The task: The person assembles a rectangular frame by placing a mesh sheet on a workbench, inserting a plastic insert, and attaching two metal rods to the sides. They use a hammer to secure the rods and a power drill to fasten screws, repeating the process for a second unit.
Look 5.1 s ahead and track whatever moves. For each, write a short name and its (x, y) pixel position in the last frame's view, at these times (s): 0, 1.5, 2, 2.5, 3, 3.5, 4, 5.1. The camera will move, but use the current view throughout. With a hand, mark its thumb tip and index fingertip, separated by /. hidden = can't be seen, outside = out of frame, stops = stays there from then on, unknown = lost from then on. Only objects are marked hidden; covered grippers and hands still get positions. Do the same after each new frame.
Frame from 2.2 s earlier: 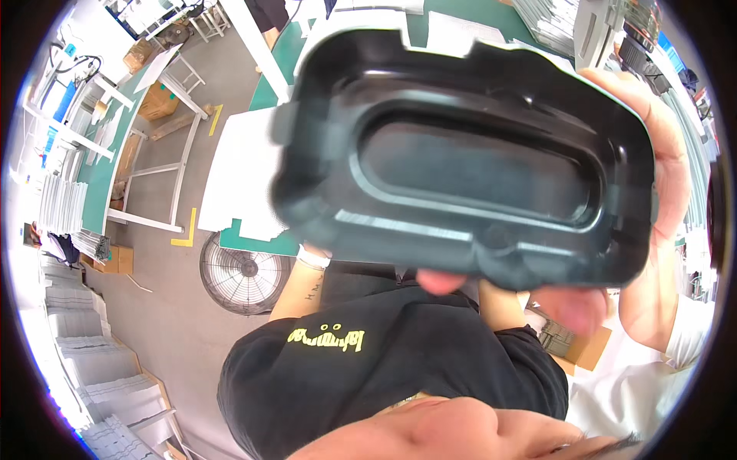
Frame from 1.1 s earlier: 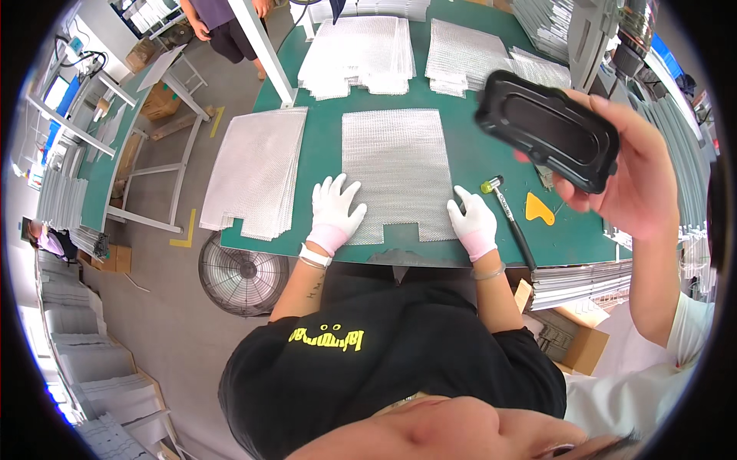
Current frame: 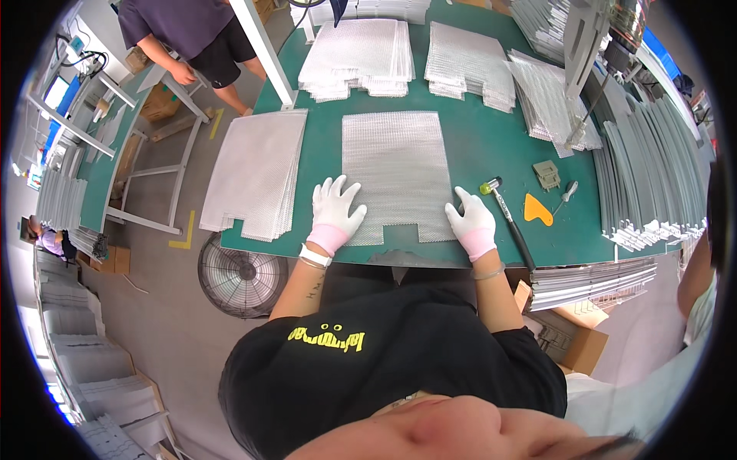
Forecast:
right hand: (449, 206)/(458, 189) (453, 205)/(460, 190) (451, 205)/(458, 190) (509, 168)/(514, 157) (448, 203)/(458, 179) (444, 202)/(456, 179) (442, 244)/(456, 207) (449, 230)/(463, 200)

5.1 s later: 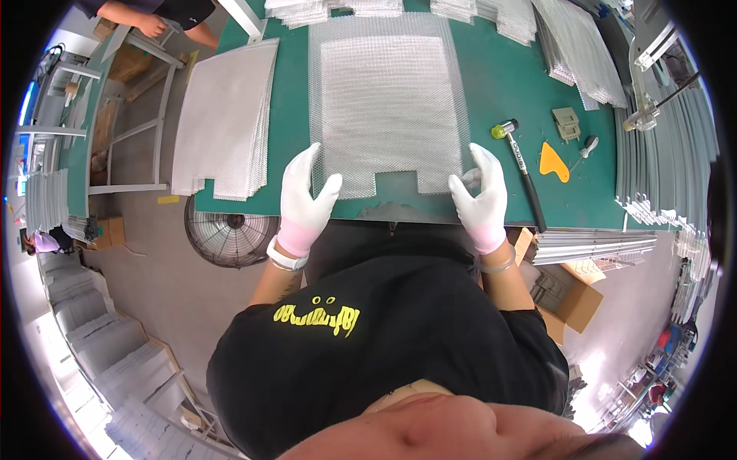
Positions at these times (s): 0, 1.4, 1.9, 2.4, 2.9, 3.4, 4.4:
stack of notched metal mesh sheets: (388, 103) (391, 107) (397, 104) (397, 104) (397, 104) (396, 110) (401, 134)
single notched metal mesh sheet: hidden (585, 47) (585, 47) (337, 71) (396, 97) (395, 102) (405, 127)
left hand: (343, 184)/(316, 146) (344, 173)/(331, 141) (353, 167)/(331, 130) (351, 151)/(348, 123) (362, 149)/(335, 106) (364, 150)/(341, 111) (370, 178)/(360, 135)
right hand: (454, 179)/(472, 145) (528, 120)/(539, 107) (605, 90)/(627, 98) (461, 174)/(512, 125) (460, 165)/(474, 132) (450, 166)/(460, 143) (561, 115)/(562, 109)

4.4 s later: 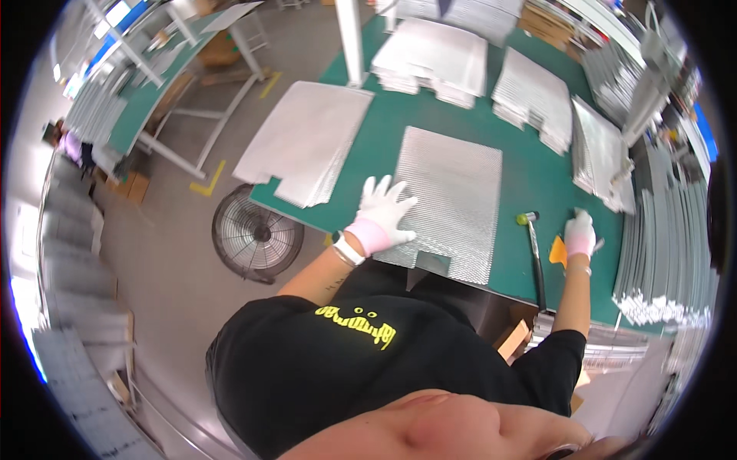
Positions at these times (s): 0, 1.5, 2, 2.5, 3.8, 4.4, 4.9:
stack of notched metal mesh sheets: (447, 204) (439, 208) (440, 209) (437, 211) (437, 211) (437, 212) (443, 226)
grey-green plastic insert: hidden (423, 285) (420, 282) (417, 285) (414, 285) (417, 280) (446, 302)
left hand: (411, 233)/(414, 195) (400, 260)/(408, 264) (399, 264)/(406, 269) (412, 279)/(418, 285) (405, 275)/(415, 282) (397, 320)/(406, 316) (461, 286)/(479, 258)
right hand: (576, 218)/(579, 214) (433, 286)/(422, 280) (426, 283)/(415, 281) (448, 280)/(437, 287) (443, 284)/(435, 284) (428, 285)/(409, 279) (470, 294)/(458, 288)

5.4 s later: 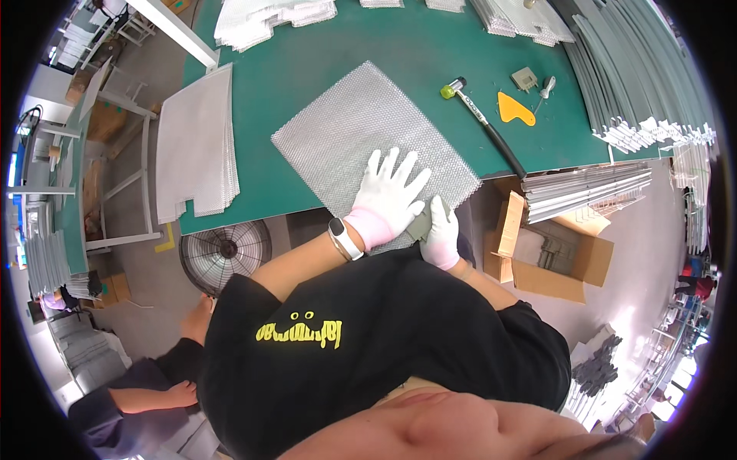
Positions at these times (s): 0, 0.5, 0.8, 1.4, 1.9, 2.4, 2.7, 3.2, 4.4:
stack of notched metal mesh sheets: (371, 147) (371, 131) (370, 134) (381, 112) (370, 93) stops
grey-green plastic insert: (419, 225) (402, 200) (401, 199) (387, 190) (366, 159) stops
bendable metal frame strip: hidden hidden hidden hidden hidden (576, 201) (558, 209) (555, 214) (405, 258)
left hand: (419, 203)/(427, 170) (399, 177)/(414, 153) (280, 119)/(277, 107) (359, 185)/(357, 136) (348, 144)/(354, 120) (431, 239)/(437, 230) (472, 232)/(479, 220) (475, 225)/(489, 214) (209, 170)/(244, 164)
right hand: (433, 199)/(427, 199) (406, 196)/(386, 210) (440, 172)/(445, 162) (506, 162)/(515, 150) (532, 207)/(527, 212) (530, 190)/(519, 192) (512, 206)/(496, 205) (496, 222)/(476, 216) (592, 210)/(588, 210)

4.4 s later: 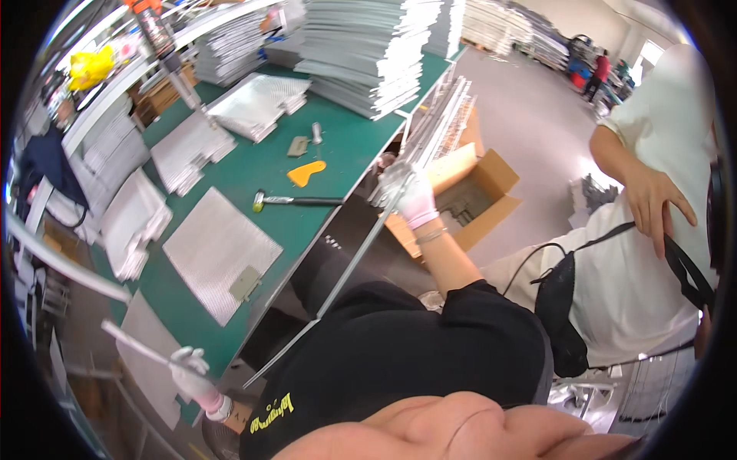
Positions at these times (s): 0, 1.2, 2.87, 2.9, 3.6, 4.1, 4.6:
stack of notched metal mesh sheets: (221, 253) (221, 253) (208, 243) stops
grey-green plastic insert: (245, 283) (245, 283) (228, 273) (229, 274) (227, 272) (230, 268) (234, 272)
bendable metal frame strip: (317, 320) (326, 297) (331, 290) (331, 290) (335, 289) (337, 290) (342, 280)
left hand: (169, 358)/(188, 344) (233, 355)/(227, 347) (260, 240)/(258, 230) (261, 240)/(259, 229) (262, 237)/(263, 227) (270, 237)/(261, 228) (271, 241)/(267, 231)
right hand: (413, 161)/(408, 165) (251, 197)/(245, 204) (283, 250)/(271, 239) (283, 251)/(272, 239) (287, 252)/(275, 234) (288, 254)/(275, 236) (260, 235)/(255, 232)

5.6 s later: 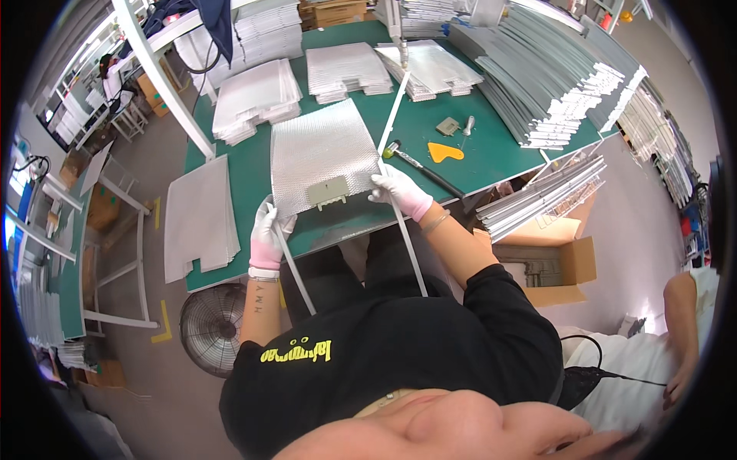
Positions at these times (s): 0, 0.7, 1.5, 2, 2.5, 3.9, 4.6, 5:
stack of notched metal mesh sheets: (325, 155) (310, 142) (253, 115) (300, 36) (306, 61) (320, 155) (334, 153) (343, 204)
grey-green plastic insert: (327, 192) (324, 188) (294, 203) (309, 115) (318, 136) (332, 199) (321, 166) (321, 178)
bendable metal frame strip: (412, 259) (409, 248) (334, 276) (327, 199) (330, 199) (398, 132) (416, 99) (391, 156)
left hand: (271, 207)/(273, 194) (270, 210)/(258, 190) (218, 236)/(214, 225) (242, 130)/(238, 123) (270, 158)/(264, 147) (281, 196)/(273, 186) (261, 177)/(261, 173) (299, 227)/(310, 213)
right hand: (373, 176)/(366, 169) (375, 174)/(367, 163) (363, 165)/(364, 164) (379, 94)/(379, 84) (376, 119)/(373, 109) (376, 154)/(372, 141) (419, 106)/(410, 112) (437, 142)/(424, 154)

